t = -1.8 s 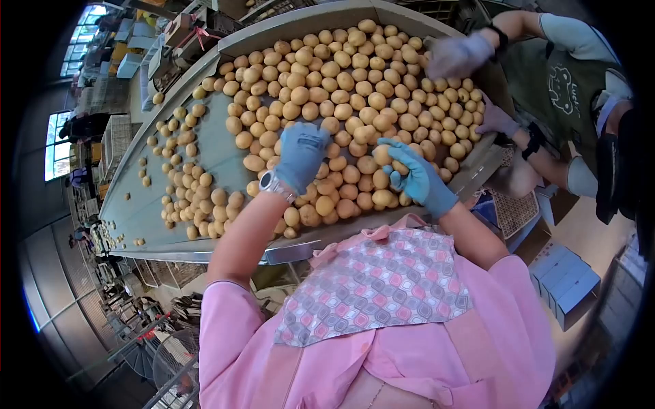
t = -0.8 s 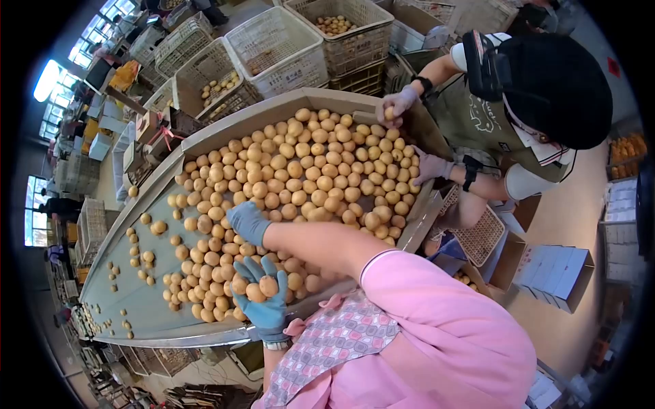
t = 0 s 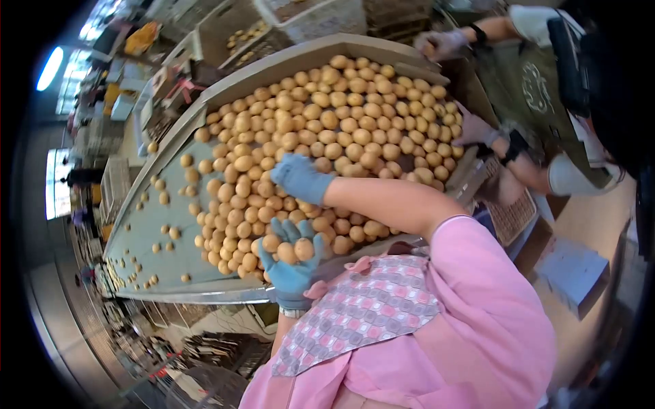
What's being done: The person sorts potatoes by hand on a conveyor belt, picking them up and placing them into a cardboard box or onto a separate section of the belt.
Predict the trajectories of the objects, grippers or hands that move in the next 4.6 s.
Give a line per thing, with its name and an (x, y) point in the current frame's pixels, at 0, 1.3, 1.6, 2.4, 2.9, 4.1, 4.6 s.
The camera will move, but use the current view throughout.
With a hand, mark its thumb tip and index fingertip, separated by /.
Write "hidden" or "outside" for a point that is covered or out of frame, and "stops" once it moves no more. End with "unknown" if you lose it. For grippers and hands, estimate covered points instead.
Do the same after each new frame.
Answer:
small yellow potato: (271, 243) (240, 290) hidden hidden hidden hidden hidden
small yellow potato: (288, 253) (246, 307) (257, 337) hidden hidden hidden hidden
small yellow potato: (304, 249) (260, 318) (265, 338) hidden hidden hidden hidden
left hand: (258, 246)/(269, 222) (234, 300)/(232, 278) (249, 337)/(247, 323) (273, 240)/(267, 222) (280, 193)/(263, 167) (231, 218)/(221, 199) (235, 231)/(231, 226)
right hand: (283, 176)/(279, 177) (331, 199)/(320, 181) (381, 215)/(369, 200) (328, 221)/(318, 216) (288, 200)/(286, 191) (351, 188)/(338, 174) (288, 201)/(286, 198)

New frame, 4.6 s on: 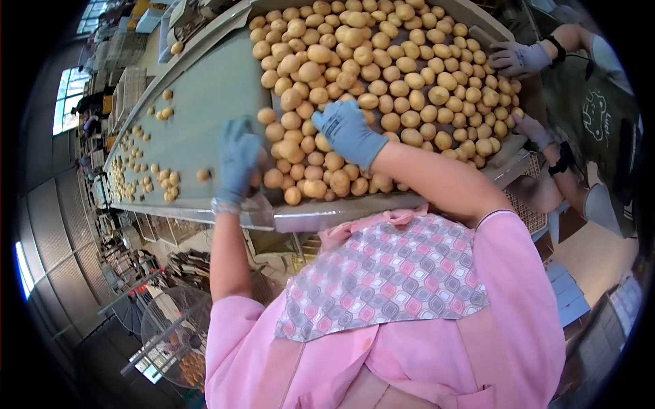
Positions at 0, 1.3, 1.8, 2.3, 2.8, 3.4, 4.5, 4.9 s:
small yellow potato: hidden hidden (285, 172) (231, 253) hidden hidden hidden hidden
small yellow potato: hidden hidden hidden hidden hidden (345, 142) (250, 251) (255, 248)
left hand: (259, 147)/(255, 139) (298, 160)/(298, 145) (269, 161)/(281, 146) (222, 248)/(227, 242) (261, 189)/(250, 167) (287, 153)/(308, 120) (240, 255)/(241, 247) (241, 259)/(242, 248)
right hand: (329, 126)/(327, 122) (387, 120)/(378, 119) (369, 136)/(359, 100) (333, 169)/(332, 163) (369, 129)/(363, 118) (347, 158)/(346, 131) (334, 170)/(327, 154) (373, 153)/(361, 147)

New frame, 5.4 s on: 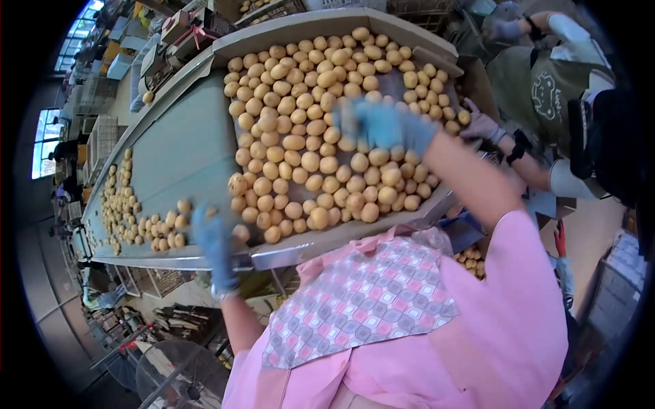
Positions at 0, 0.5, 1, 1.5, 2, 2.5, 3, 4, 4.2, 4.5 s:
small yellow potato: hidden hidden hidden (292, 139) (257, 203) hidden hidden hidden hidden hidden
left hand: (220, 225)/(211, 210) (199, 158)/(194, 145) (307, 95)/(318, 88) (292, 135)/(297, 122) (261, 213)/(247, 188) (197, 287)/(190, 293) (220, 217)/(206, 186) (140, 192)/(133, 178) (205, 230)/(207, 220) (222, 229)/(223, 225)
right hand: (352, 124)/(349, 130) (299, 141)/(298, 142) (334, 171)/(334, 159) (350, 124)/(342, 101) (306, 165)/(293, 140) (336, 188)/(323, 171) (249, 213)/(247, 212) (309, 144)/(295, 132) (310, 147)/(292, 126) (303, 144)/(287, 122)

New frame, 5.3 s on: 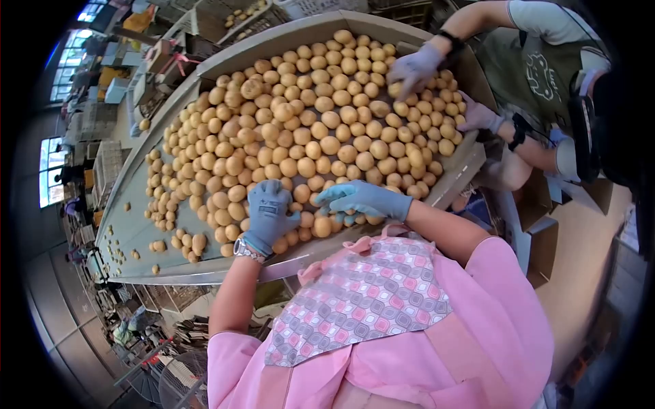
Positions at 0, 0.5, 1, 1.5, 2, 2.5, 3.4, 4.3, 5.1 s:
left hand: (295, 212)/(287, 202) (283, 211)/(282, 200) (187, 197)/(177, 185) (228, 144)/(216, 121) (189, 170)/(171, 154) (180, 200)/(171, 188) (160, 191)/(157, 184) (273, 190)/(263, 163) (168, 206)/(159, 199)
right hand: (334, 206)/(321, 204) (305, 213)/(301, 209) (313, 211)/(305, 206) (279, 82)/(271, 64) (249, 81)/(244, 71) (316, 132)/(308, 129) (334, 74)/(344, 70) (277, 92)/(279, 79) (317, 181)/(314, 174)

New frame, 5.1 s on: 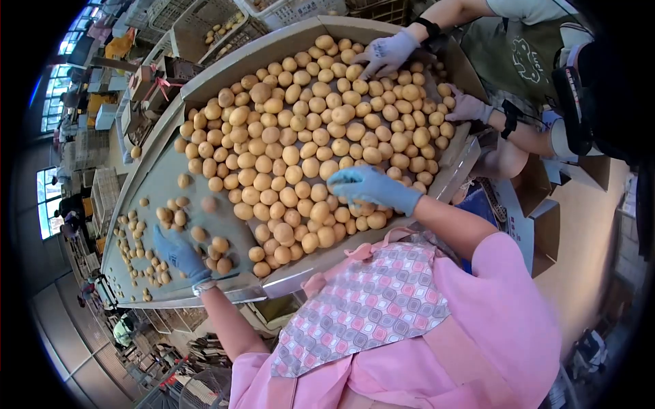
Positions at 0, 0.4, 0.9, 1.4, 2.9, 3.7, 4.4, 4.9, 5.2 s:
small yellow potato: hidden (304, 215) (269, 217) (261, 215) hidden hidden hidden hidden hidden
left hand: (182, 227)/(171, 220) (301, 208)/(308, 193) (256, 220)/(263, 198) (248, 218)/(256, 196) (234, 323)/(229, 323) (193, 246)/(185, 235) (225, 224)/(223, 220) (264, 231)/(249, 216) (257, 242)/(233, 216)
right hand: (333, 187)/(327, 180) (294, 154)/(285, 139) (289, 147)/(289, 149) (232, 67)/(230, 63) (333, 209)/(317, 196) (348, 212)/(334, 198) (343, 207)/(337, 198) (312, 217)/(299, 196) (261, 157)/(255, 161)

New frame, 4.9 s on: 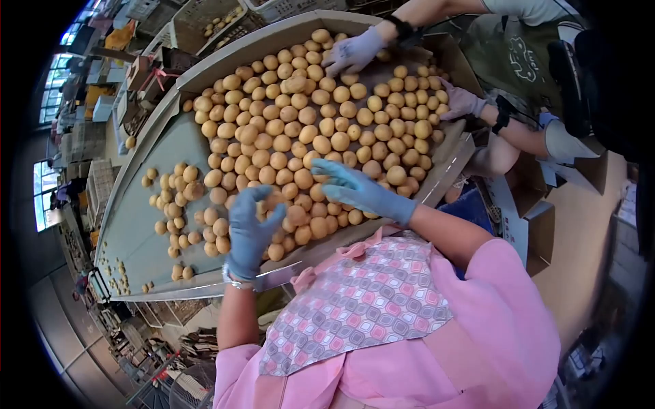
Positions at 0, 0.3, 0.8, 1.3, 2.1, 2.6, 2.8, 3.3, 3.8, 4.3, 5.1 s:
blemished yellow potato: hidden hidden (209, 181) (209, 181) (234, 194) (253, 203) (251, 219) (267, 222) (265, 226) (268, 232) (272, 244)
small yellow potato: hidden hidden hidden hidden hidden hidden hidden hidden hidden (344, 178) (283, 172)
left hand: (280, 206)/(266, 191) (271, 218)/(250, 191) (171, 212)/(157, 205) (335, 184)/(328, 152) (216, 176)/(211, 157) (238, 201)/(244, 185) (242, 213)/(249, 199) (261, 212)/(258, 198) (257, 214)/(255, 194) (306, 227)/(309, 214) (284, 241)/(266, 207)
right hand: (328, 192)/(315, 174) (285, 133)/(277, 138) (347, 151)/(343, 122) (368, 182)/(365, 161) (370, 179)/(366, 157) (358, 169)/(355, 145) (319, 198)/(306, 185) (219, 109)/(210, 94) (227, 124)/(226, 119) (349, 167)/(331, 172) (280, 181)/(274, 157)

